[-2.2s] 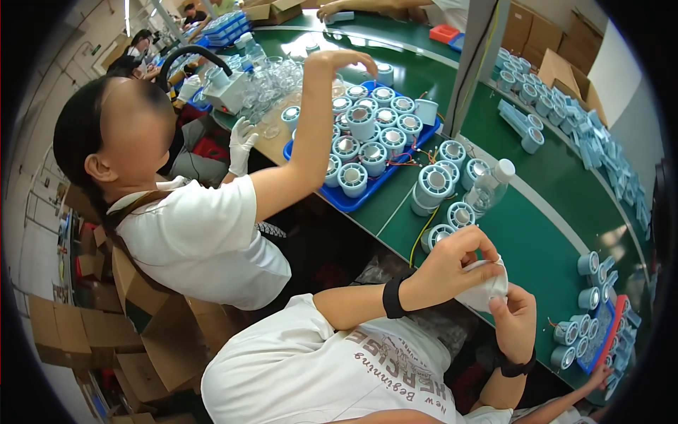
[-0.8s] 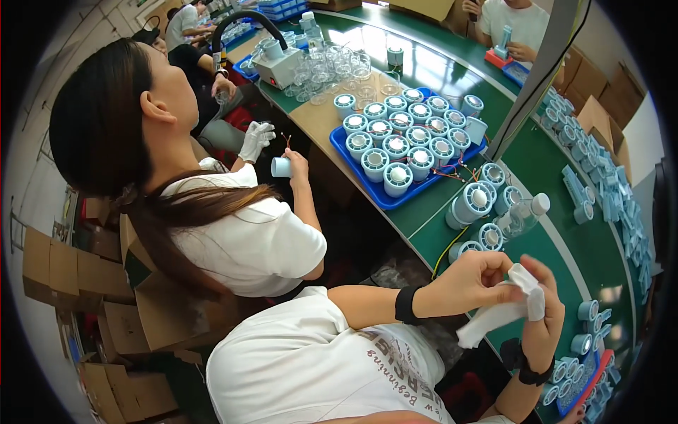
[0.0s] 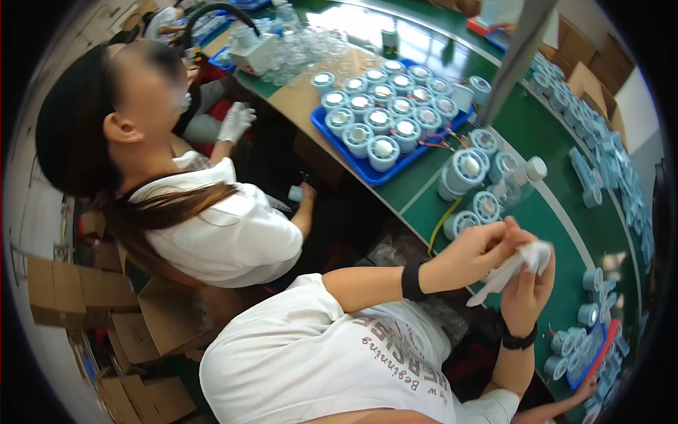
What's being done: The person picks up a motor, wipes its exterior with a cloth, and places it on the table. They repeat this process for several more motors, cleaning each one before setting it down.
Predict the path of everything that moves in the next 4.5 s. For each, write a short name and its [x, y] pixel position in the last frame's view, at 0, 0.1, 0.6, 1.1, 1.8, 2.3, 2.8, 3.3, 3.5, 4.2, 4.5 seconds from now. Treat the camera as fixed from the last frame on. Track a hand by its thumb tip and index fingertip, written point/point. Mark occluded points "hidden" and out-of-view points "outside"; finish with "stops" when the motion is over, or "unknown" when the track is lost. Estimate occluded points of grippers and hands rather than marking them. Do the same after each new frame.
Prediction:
white cloth: [516, 267] [538, 261] [559, 249] [570, 242] [551, 182] [549, 241] [488, 286] [540, 242] [537, 271] [554, 245] [537, 273]
clear plastic bottle with white cap: [517, 183] [517, 183] [516, 186] [570, 208] [523, 196] [515, 188] stops
light blue motor: hidden hidden [497, 268] [502, 269] [486, 237] [489, 237] [501, 254] [498, 257] [499, 254] [494, 250] [499, 252]
left hand: [520, 246]/[509, 247] [509, 274]/[511, 254] [479, 291]/[503, 261] [483, 282]/[502, 251] [467, 267]/[464, 210] [472, 279]/[475, 201] [472, 297]/[491, 225] [474, 304]/[490, 231] [480, 300]/[488, 223] [476, 287]/[483, 214] [479, 291]/[490, 216]
right hand: [531, 254]/[526, 234] [557, 237]/[551, 219] [517, 168]/[529, 166] [585, 212]/[579, 211] [540, 181]/[556, 185] [536, 241]/[546, 231] [486, 303]/[488, 276] [527, 274]/[533, 252] [516, 285]/[526, 264] [539, 266]/[543, 248] [536, 282]/[540, 262]

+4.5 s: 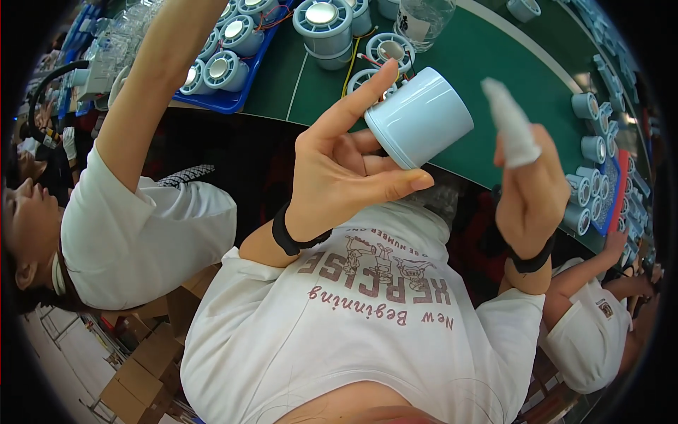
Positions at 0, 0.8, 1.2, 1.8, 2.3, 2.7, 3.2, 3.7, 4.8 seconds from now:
white cloth: [512, 125] [522, 82] [622, 76] [607, 52] [587, 26] [544, 87] [568, 123] [548, 115] [571, 93]
light blue motor: [420, 118] [406, 116] [327, 24] [198, 19] [202, 11] stops
light blue motor: [523, 8] [523, 8] [523, 8] [575, 55] [575, 19] [527, 135] [511, 167] [510, 163] [472, 125]
left hand: [422, 185]/[385, 64] [342, 87]/[428, 141] [334, 53]/outside [213, 18]/[178, 24] [310, 37]/outside [501, 188]/[492, 82] [459, 105]/[500, 176] [470, 116]/[491, 225] [473, 145]/[468, 114]
right hand: [516, 139]/[509, 106] [487, 146]/[487, 131] [607, 63]/[608, 72] [560, 52]/[576, 56] [577, 31]/[577, 31] [563, 127]/[544, 110] [523, 217]/[547, 85] [519, 213]/[528, 103] [573, 93]/[568, 95]

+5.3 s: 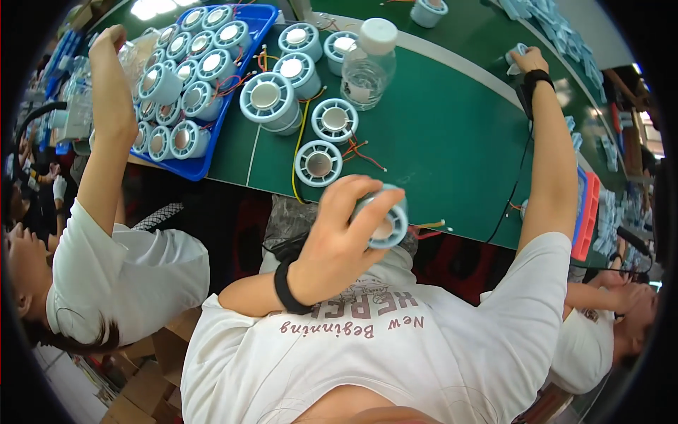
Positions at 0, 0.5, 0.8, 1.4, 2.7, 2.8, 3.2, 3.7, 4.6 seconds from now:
white cloth: [516, 66] [529, 76] [505, 121] [450, 255] [535, 114] [537, 110] [529, 134] [499, 201] [481, 227]
light blue motor: [380, 217] [260, 152] stops
light blue motor: [517, 55] [529, 61] [492, 82] [409, 226] [559, 132] [550, 143] stops
light blue motor: [428, 11] [428, 11] [428, 11] [428, 11] [428, 11] [428, 11] [537, 74] [459, 181] [427, 225]
left hand: [376, 235]/[397, 191] [278, 172]/[249, 130] [277, 189]/[224, 144] [392, 260]/[385, 185] [377, 231]/[394, 236] [378, 231]/[396, 236] [372, 236]/[396, 232] [418, 215]/[440, 188] [376, 178]/[425, 225]
right hand: [509, 50]/[531, 48] [519, 57]/[538, 62] [503, 94]/[508, 73] [477, 232]/[451, 177] [541, 117]/[560, 123] [539, 83]/[559, 77] [520, 77]/[528, 56] [472, 216]/[464, 136] [458, 247]/[459, 157]

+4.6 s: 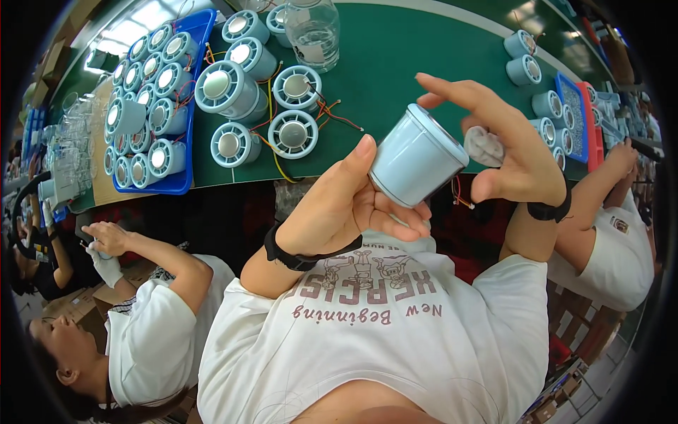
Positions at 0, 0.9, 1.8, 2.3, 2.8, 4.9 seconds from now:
white cloth: [483, 146] hidden hidden hidden [510, 149] hidden
light blue motor: [418, 156] [515, 84] hidden hidden [531, 99] [531, 99]
light blue motor: hidden hidden outside outside [465, 134] [547, 146]
left hand: [352, 127]/[423, 166] [354, 137]/[417, 174] [357, 164]/[400, 179] [355, 214]/[401, 183] [413, 145]/[414, 114] unknown
right hand: [464, 174]/[434, 78] [492, 83]/[518, 85] outside outside [474, 166]/[470, 91] [519, 132]/[545, 127]

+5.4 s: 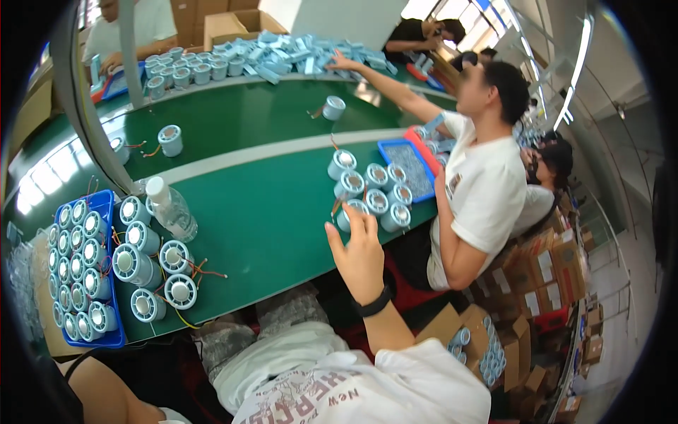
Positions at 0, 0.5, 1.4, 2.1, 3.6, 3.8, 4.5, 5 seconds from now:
light blue motor: [169, 140] [169, 140] [169, 140] [219, 179] [249, 290] [260, 288] [341, 163] hidden
light blue motor: [119, 151] [119, 151] [119, 151] [119, 151] [119, 151] [119, 151] [119, 151] [260, 110]
right hand: [331, 221]/[349, 200] [321, 236]/[328, 213] [252, 149]/[253, 120] [243, 191]/[233, 155] [330, 304]/[238, 252] [316, 295]/[246, 249] [311, 150]/[324, 131] [283, 119]/[277, 97]

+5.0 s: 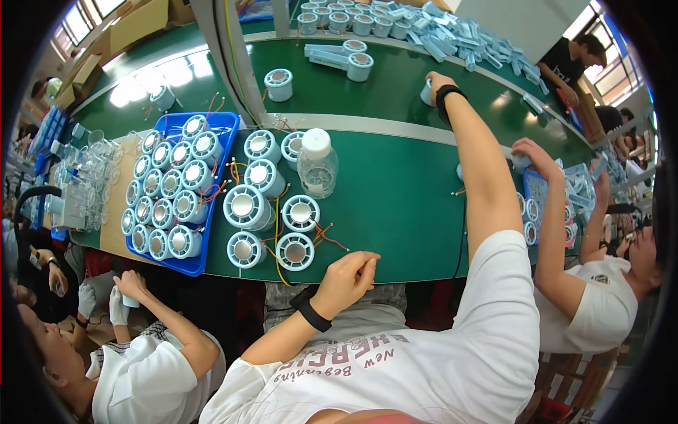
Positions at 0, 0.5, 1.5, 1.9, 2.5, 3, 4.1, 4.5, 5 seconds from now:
white cloth: hidden [448, 207] [450, 260] hidden hidden hidden [458, 277] hidden hidden
light blue motor: [429, 92] [406, 223] [413, 262] [471, 194] stops
light blue motor: [279, 84] [279, 84] [279, 84] [279, 84] [279, 84] [385, 122] [409, 288] [466, 223] [462, 225]
left hand: [374, 262]/[378, 257] [390, 275]/[364, 223] [391, 288]/[403, 272] [383, 275]/[388, 255] [377, 264]/[382, 251] [377, 269]/[381, 252] [378, 274]/[406, 275] [373, 262]/[391, 261] [373, 254]/[382, 250]
right hand: [432, 102]/[429, 77] [418, 236]/[397, 181] [418, 284]/[419, 224] [465, 202]/[476, 174] [400, 115]/[392, 81] [401, 139]/[385, 102] [425, 307]/[416, 247] [456, 222]/[479, 212] [462, 202]/[480, 194]

